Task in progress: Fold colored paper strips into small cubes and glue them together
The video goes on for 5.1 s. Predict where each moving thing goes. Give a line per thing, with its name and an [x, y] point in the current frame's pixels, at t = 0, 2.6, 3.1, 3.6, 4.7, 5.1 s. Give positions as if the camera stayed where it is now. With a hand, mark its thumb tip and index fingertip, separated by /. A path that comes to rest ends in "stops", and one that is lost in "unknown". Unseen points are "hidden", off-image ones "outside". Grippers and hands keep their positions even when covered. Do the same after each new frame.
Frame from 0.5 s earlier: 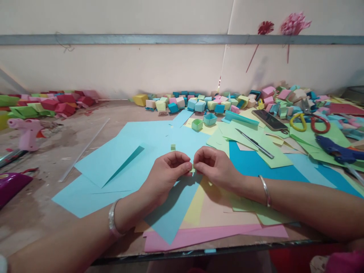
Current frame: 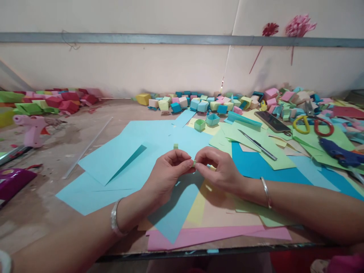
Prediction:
green accordion-folded paper strip: [194, 163] [185, 151] [187, 154] [192, 153] [198, 153] [198, 153]
left hand: [196, 162]/[190, 161] [188, 153]/[187, 148] [188, 156]/[188, 150] [188, 158]/[189, 151] [179, 147]/[182, 147] [199, 186]/[197, 191]

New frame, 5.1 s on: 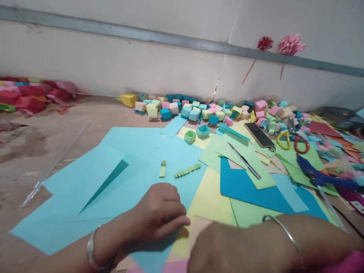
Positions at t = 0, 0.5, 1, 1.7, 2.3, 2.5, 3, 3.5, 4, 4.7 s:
green accordion-folded paper strip: [188, 171] [188, 171] [188, 171] [188, 171] [188, 171] [188, 171] [196, 175] [196, 169] [189, 157] [201, 176]
blue hot glue gun: [318, 174] [318, 174] [318, 174] [318, 174] [318, 174] [306, 170] [355, 156] [244, 167] [250, 156] [246, 169]
left hand: [188, 219]/[185, 223] [191, 238]/[176, 241] [191, 235]/[176, 236] [178, 183]/[180, 173] unknown

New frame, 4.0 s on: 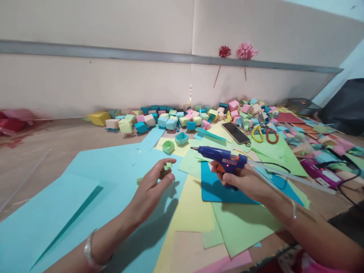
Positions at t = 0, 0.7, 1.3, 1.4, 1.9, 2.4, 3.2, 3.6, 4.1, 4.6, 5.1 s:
green accordion-folded paper strip: [166, 171] [179, 189] [178, 186] [179, 187] [179, 188] [180, 188] [181, 187] [180, 187] [180, 185] [178, 192] [176, 190]
blue hot glue gun: [224, 159] [221, 173] [217, 176] [217, 176] [215, 177] [215, 178] [216, 178] [216, 178] [216, 179] [215, 181] [218, 178]
left hand: [171, 172]/[174, 164] [180, 175]/[182, 173] [180, 174]/[181, 171] [180, 175]/[181, 171] [181, 176]/[181, 172] [180, 175]/[179, 171] [180, 174]/[180, 172] [180, 174]/[181, 174] [181, 175]/[184, 176] [181, 176]/[183, 180] [177, 175]/[179, 172]
right hand: [221, 175]/[214, 168] [223, 187]/[219, 191] [220, 189]/[218, 194] [219, 189]/[219, 194] [216, 190]/[220, 195] [217, 192]/[218, 196] [217, 192]/[219, 198] [218, 192]/[216, 197] [218, 193]/[219, 199] [216, 194]/[215, 197] [219, 193]/[219, 196]

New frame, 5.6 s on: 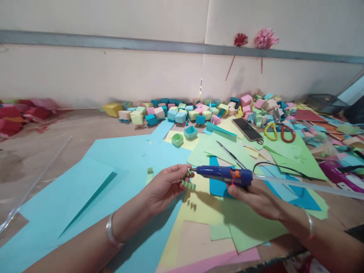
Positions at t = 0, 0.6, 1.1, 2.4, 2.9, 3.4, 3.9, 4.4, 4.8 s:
green accordion-folded paper strip: [187, 182] [187, 182] [187, 182] [174, 146] [173, 134] hidden hidden hidden hidden
blue hot glue gun: [225, 174] [225, 175] [224, 176] [240, 161] [242, 159] [239, 161] stops
left hand: [190, 169]/[192, 169] [189, 170]/[192, 169] [189, 169]/[193, 168] [182, 145]/[181, 140] [178, 134]/[178, 135] [177, 135]/[177, 140] [168, 143]/[175, 144] [176, 149]/[172, 151] [178, 152]/[171, 150]
right hand: [226, 187]/[223, 192] [225, 188]/[222, 193] [226, 189]/[222, 193] [239, 176]/[235, 182] [241, 171]/[233, 174] [239, 172]/[231, 176] [238, 172]/[231, 178] [237, 173]/[231, 177] [236, 174]/[232, 175]

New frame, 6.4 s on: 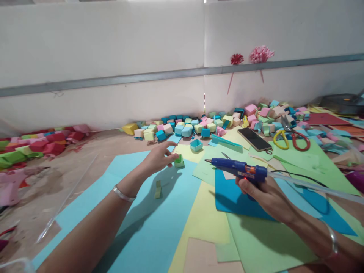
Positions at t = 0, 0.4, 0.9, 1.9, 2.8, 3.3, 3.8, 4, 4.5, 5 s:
green accordion-folded paper strip: [176, 162] [175, 168] [184, 168] [197, 206] [194, 188] [192, 177] [193, 179] stops
blue hot glue gun: [239, 169] [238, 170] [239, 169] [237, 175] [240, 165] [230, 183] [229, 185] stops
small open green paper box: [179, 162] [179, 162] [176, 164] [187, 195] [188, 192] stops
left hand: [180, 154]/[178, 148] [162, 162]/[171, 151] [179, 171]/[180, 164] [185, 203]/[185, 192] [203, 190]/[207, 194] [195, 177]/[192, 175] [197, 179]/[194, 177] stops
right hand: [239, 179]/[234, 181] [238, 180]/[235, 185] [239, 180]/[236, 184] [234, 185]/[233, 188] [239, 173]/[238, 183] [232, 194]/[219, 187] [230, 197]/[222, 196] [230, 197]/[222, 197] [230, 198]/[226, 200] [229, 199]/[230, 202]

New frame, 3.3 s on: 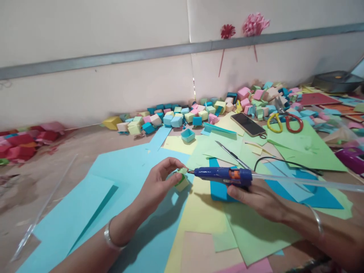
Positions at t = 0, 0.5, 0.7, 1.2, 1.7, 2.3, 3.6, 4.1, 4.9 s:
blue hot glue gun: [224, 175] [223, 177] [223, 178] [224, 179] [224, 179] [223, 181] [217, 190] [215, 191] [214, 192]
right hand: [226, 188]/[213, 180] [224, 191]/[216, 189] [224, 190]/[217, 189] [224, 191]/[220, 192] [224, 192]/[225, 194] [224, 192]/[226, 194] [222, 204]/[222, 205] [220, 204]/[218, 205] [220, 200]/[219, 205]

